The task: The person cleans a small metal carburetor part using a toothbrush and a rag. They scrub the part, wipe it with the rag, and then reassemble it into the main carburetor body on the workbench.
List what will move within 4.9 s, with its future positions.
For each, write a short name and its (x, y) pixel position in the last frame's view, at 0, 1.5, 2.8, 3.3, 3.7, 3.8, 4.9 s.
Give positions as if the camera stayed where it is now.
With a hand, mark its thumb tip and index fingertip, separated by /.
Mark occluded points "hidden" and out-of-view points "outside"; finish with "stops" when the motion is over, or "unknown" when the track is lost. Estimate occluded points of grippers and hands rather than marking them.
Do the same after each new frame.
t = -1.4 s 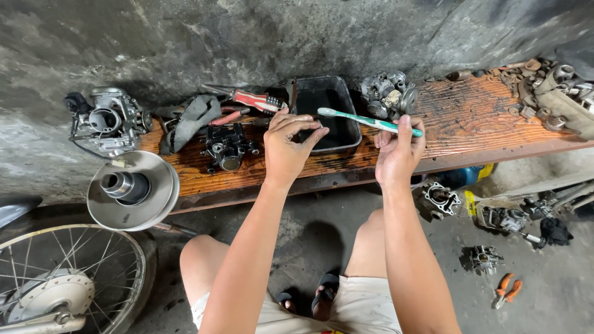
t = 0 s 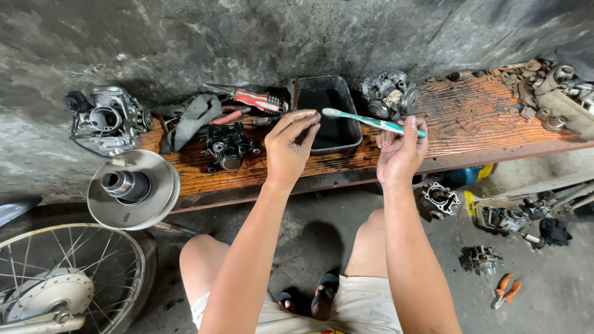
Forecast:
green and white toothbrush: (373, 122) (367, 124) (361, 127) (361, 131) (365, 128) (366, 124) (280, 151)
left hand: (317, 124)/(320, 114) (315, 126)/(312, 98) (317, 133)/(312, 134) (318, 136)/(314, 114) (322, 134)/(315, 120) (322, 134)/(314, 120) (305, 135)/(303, 119)
right hand: (416, 117)/(404, 123) (409, 116)/(398, 122) (402, 117)/(392, 123) (401, 118)/(391, 126) (404, 118)/(394, 124) (406, 117)/(396, 122) (310, 135)/(313, 128)

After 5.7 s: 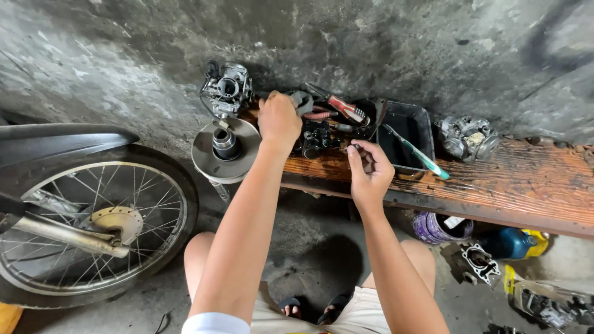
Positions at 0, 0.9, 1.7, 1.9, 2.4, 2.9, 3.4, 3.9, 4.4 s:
small metal carburetor part: (354, 146) (364, 158) stops
grey rag: (300, 101) (343, 171) (356, 178) (356, 180) (355, 179) (355, 178) (355, 178) (355, 177) (351, 176)
left hand: (296, 116)/(293, 110) (348, 156)/(347, 151) (360, 163)/(356, 162) (360, 162)/(354, 165) (359, 160)/(354, 165) (359, 163)/(355, 165) (360, 164)/(355, 167) (358, 161)/(352, 167) (354, 158)/(357, 156)
right hand: (353, 148)/(353, 144) (371, 162)/(373, 155) (365, 168)/(366, 161) (365, 168)/(365, 164) (365, 168)/(365, 164) (363, 169)/(367, 159) (361, 168)/(364, 164) (361, 167)/(363, 165) (366, 167)/(368, 164)

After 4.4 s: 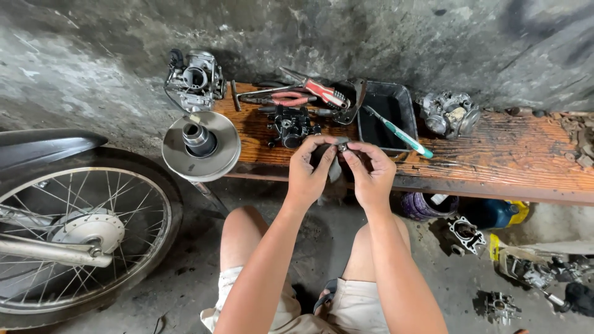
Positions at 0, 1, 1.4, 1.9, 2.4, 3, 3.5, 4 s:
grey rag: (331, 163) (336, 164) (343, 165) (340, 169) (337, 168) (334, 170) (342, 173) (340, 178)
left hand: (333, 145)/(336, 142) (338, 151)/(338, 140) (334, 149)/(335, 138) (335, 155)/(340, 142) (332, 154)/(333, 143) (332, 155)/(334, 144) (340, 165)/(337, 146) (338, 165)/(336, 147)
right hand: (346, 153)/(348, 149) (338, 154)/(347, 133) (358, 149)/(355, 144) (349, 152)/(346, 150) (346, 155)/(344, 151) (343, 152)/(343, 152) (347, 155)/(346, 153) (347, 156)/(342, 158)

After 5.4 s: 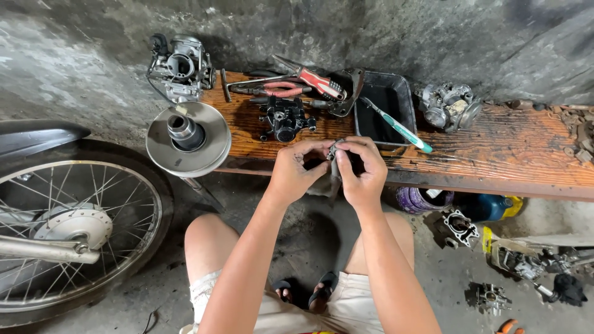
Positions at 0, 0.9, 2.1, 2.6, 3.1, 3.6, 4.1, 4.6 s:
small metal carburetor part: (332, 151) (333, 152) (333, 151) (329, 151) (332, 153) (332, 153) (361, 133) (308, 77)
grey rag: (329, 175) (329, 178) (329, 178) (327, 177) (328, 177) (325, 178) (332, 140) (274, 69)
left hand: (330, 163)/(331, 143) (331, 162)/(333, 143) (335, 161)/(333, 143) (331, 159)/(328, 142) (333, 163)/(330, 146) (333, 159)/(331, 142) (317, 167)/(317, 148) (273, 80)/(268, 67)
right hand: (339, 150)/(337, 148) (338, 154)/(338, 154) (341, 153)/(338, 149) (337, 154)/(336, 152) (339, 150)/(338, 149) (326, 155)/(332, 153) (355, 138)/(356, 137) (302, 78)/(295, 77)

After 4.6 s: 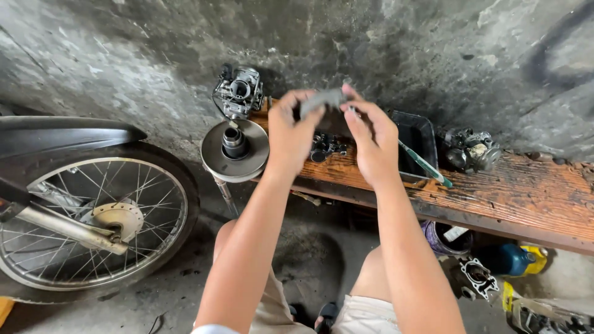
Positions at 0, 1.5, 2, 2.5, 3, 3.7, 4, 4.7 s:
small metal carburetor part: (353, 109) (355, 167) (345, 168) stops
left hand: (320, 108)/(317, 98) (337, 168)/(324, 124) (327, 168)/(331, 138) stops
right hand: (349, 110)/(341, 108) (350, 171)/(360, 167) (345, 174)/(353, 167) (339, 175)/(346, 166) (344, 175)/(346, 165) stops

